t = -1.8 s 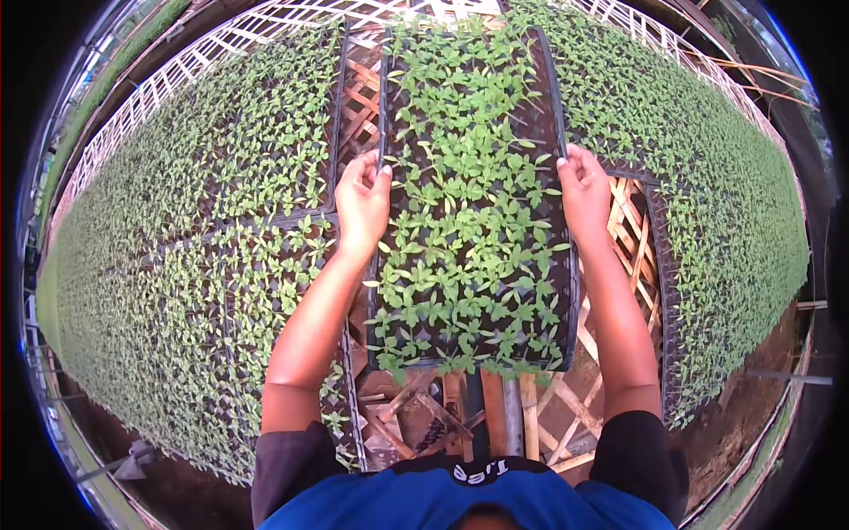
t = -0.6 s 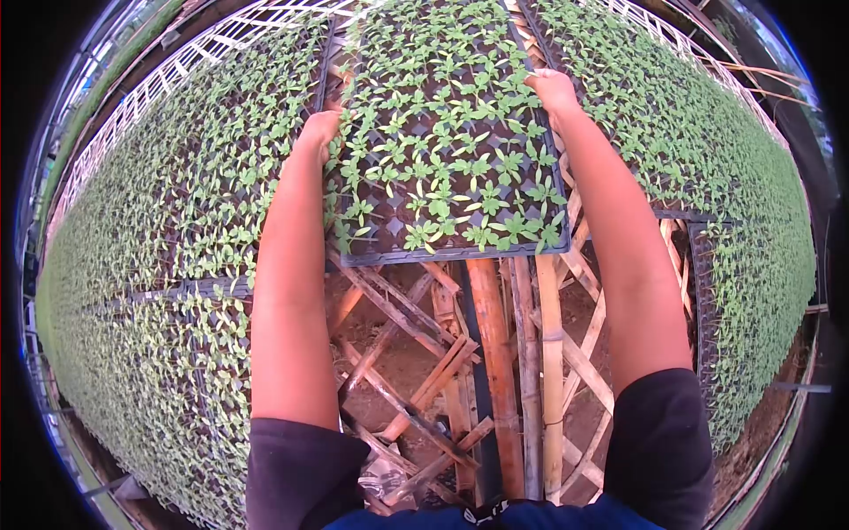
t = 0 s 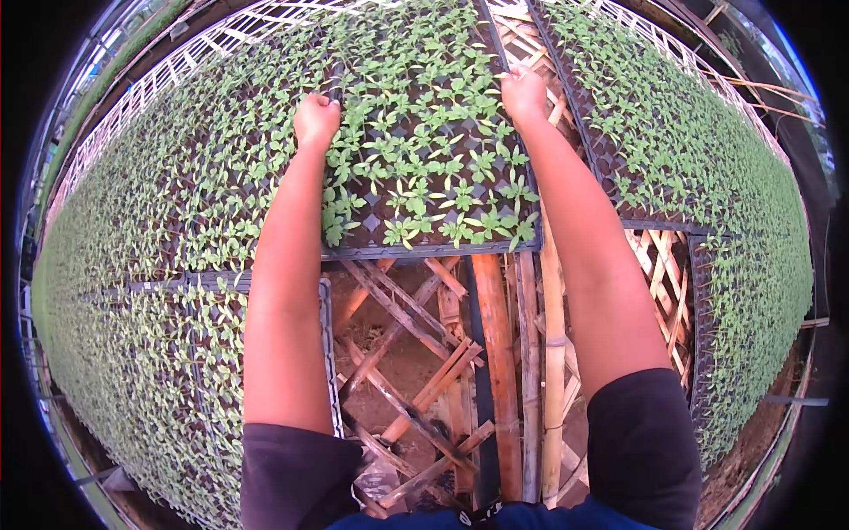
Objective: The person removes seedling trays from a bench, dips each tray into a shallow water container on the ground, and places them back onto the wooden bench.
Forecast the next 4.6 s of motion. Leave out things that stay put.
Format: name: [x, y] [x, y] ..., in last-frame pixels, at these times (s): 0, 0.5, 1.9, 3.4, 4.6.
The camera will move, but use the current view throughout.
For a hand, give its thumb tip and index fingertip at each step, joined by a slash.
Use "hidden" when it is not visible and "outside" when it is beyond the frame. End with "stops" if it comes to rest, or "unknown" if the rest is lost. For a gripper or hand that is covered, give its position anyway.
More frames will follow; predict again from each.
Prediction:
black seedling tray: [235, 384] [235, 384] [235, 384] [123, 444] outside
left hand: [337, 102]/[327, 105] [333, 118]/[327, 113] outside outside outside
right hand: [502, 75]/[504, 72] [505, 83]/[510, 82] outside unknown

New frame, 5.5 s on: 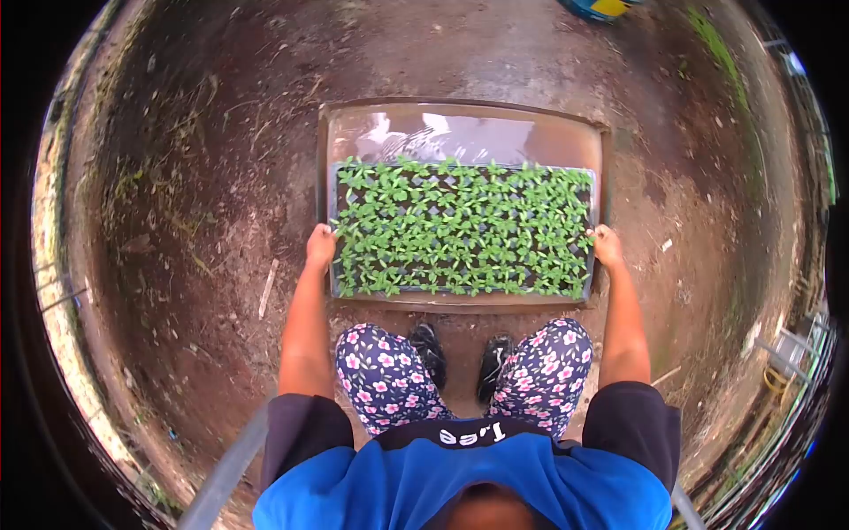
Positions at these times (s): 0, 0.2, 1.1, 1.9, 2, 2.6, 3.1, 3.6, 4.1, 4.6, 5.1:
black seedling tray: [463, 229] [457, 228] [467, 230] [466, 230] [466, 230] [463, 230] [466, 230] [466, 230] [462, 231] [454, 229] [490, 248]
left hand: [336, 233]/[330, 235] [338, 234]/[331, 233] [332, 238]/[332, 227] [333, 240]/[337, 232] [333, 240]/[337, 232] [334, 241]/[337, 232] [336, 241]/[338, 233] [335, 242]/[337, 233] [335, 240]/[334, 232] [329, 238]/[326, 234] [343, 247]/[327, 255]
right hand: [588, 230]/[597, 240] [584, 233]/[591, 238] [592, 248]/[584, 234] [592, 254]/[583, 234] [591, 254]/[582, 234] [590, 251]/[581, 232] [591, 251]/[581, 234] [593, 250]/[581, 234] [592, 249]/[581, 233] [585, 230]/[583, 229] [620, 240]/[627, 246]

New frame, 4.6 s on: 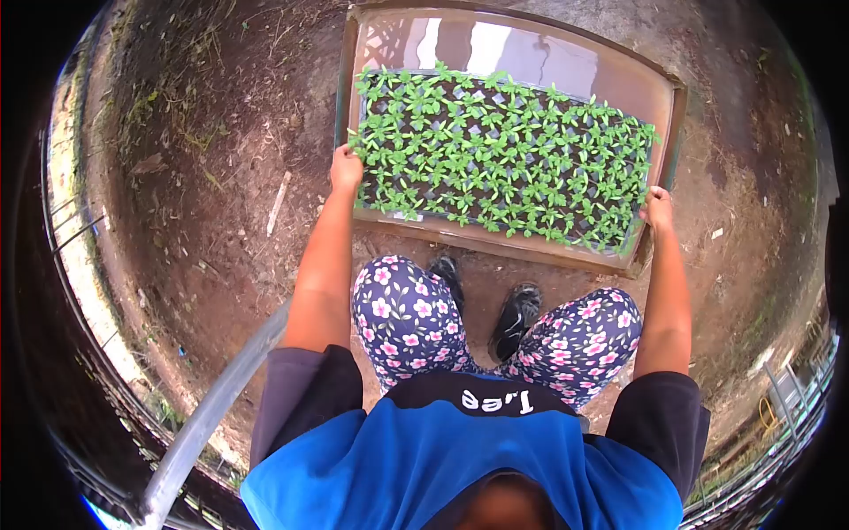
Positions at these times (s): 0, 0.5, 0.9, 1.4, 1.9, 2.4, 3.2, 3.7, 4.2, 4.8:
black seedling tray: [501, 156] [548, 181] hidden hidden hidden hidden outside outside stops
left hand: [352, 150]/[349, 146] [358, 161]/[335, 170] unknown
right hand: [645, 190]/[644, 189] [701, 222]/[706, 231] unknown

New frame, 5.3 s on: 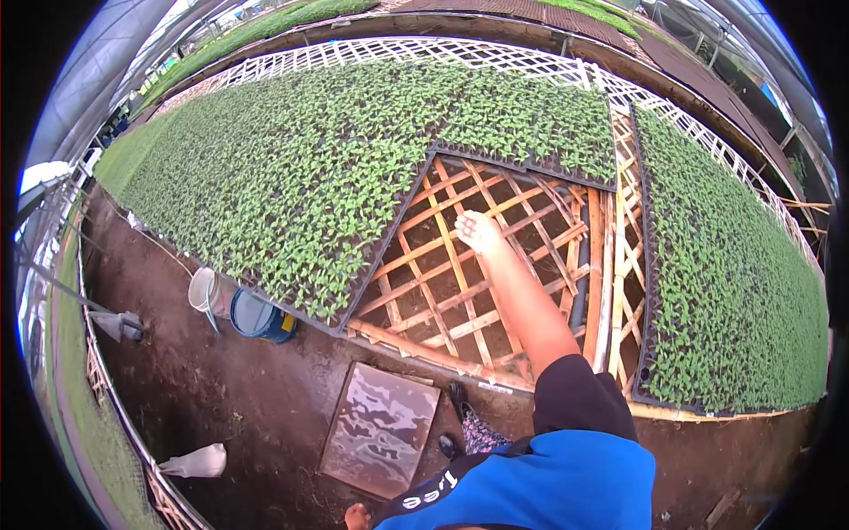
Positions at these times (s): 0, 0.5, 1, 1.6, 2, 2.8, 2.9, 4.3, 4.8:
black seedling tray: [494, 117] [490, 117] [486, 106] [486, 75] [472, 55] [320, 516] [323, 519] [379, 439] [377, 441]
left hand: [362, 497]/[362, 497] [372, 399]/[372, 403] [366, 405]/[368, 411] [367, 472]/[372, 477] [357, 463]/[361, 466] outside outside [366, 488]/[362, 487] [366, 490]/[364, 490]
right hand: [469, 211]/[463, 215] [480, 151]/[475, 156] [474, 119]/[474, 124] [489, 31]/[489, 36] outside [303, 490]/[300, 482] [317, 467]/[317, 465] [399, 378]/[399, 375] [400, 383]/[399, 379]

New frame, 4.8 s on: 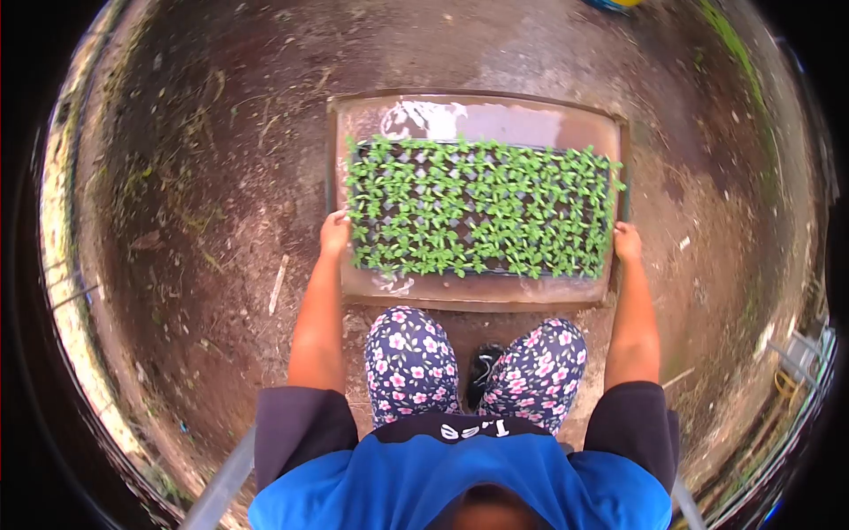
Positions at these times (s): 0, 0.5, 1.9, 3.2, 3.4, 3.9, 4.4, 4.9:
black seedling tray: [482, 209] [483, 210] [481, 211] [624, 406] [591, 324] hidden hidden hidden
left hand: [348, 219]/[346, 214] [356, 222]/[354, 219] [348, 217]/[352, 221] [68, 312]/[65, 333] [142, 284]/[114, 314] unknown

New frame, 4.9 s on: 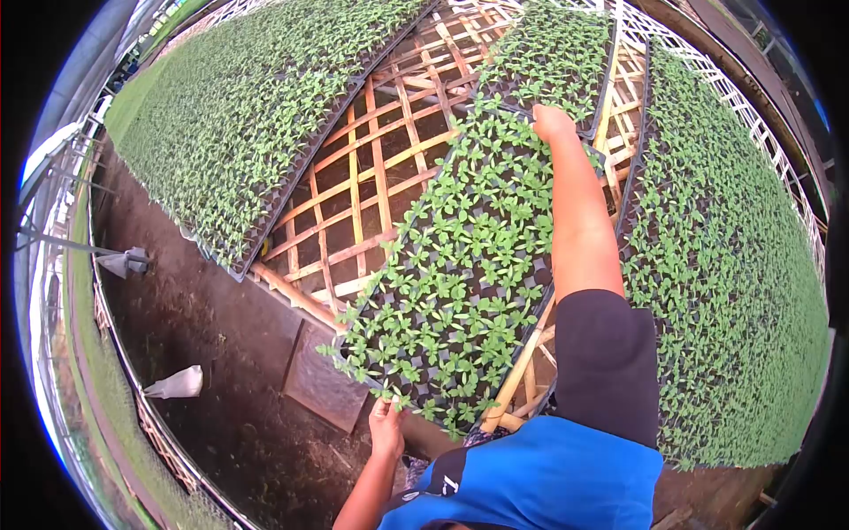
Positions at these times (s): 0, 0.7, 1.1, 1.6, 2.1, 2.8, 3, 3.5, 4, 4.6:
black seedling tray: [458, 265] [464, 265] [447, 246] [447, 246] [447, 246] [447, 246] [447, 246] [447, 246] [447, 246] hidden
black seedling tray: [265, 152] [265, 152] [265, 152] [265, 152] [269, 179] [190, 251] [228, 272] [232, 268] [251, 379] [319, 376]
left hand: [398, 398]/[396, 401] [406, 387]/[406, 393] [369, 400]/[375, 393] [209, 327]/[212, 321] [219, 258]/[226, 257] [156, 307]/[158, 302] [144, 331]/[146, 326] [167, 362]/[169, 360] [230, 422]/[231, 428] [303, 419]/[305, 424]
right hand: [537, 125]/[538, 118] [559, 116]/[560, 106] [382, 227]/[383, 210] [239, 373]/[239, 361] [230, 328]/[231, 316] [239, 166]/[244, 157] [287, 151]/[293, 149] [228, 171]/[231, 166] [226, 336]/[226, 332] [326, 333]/[326, 329]

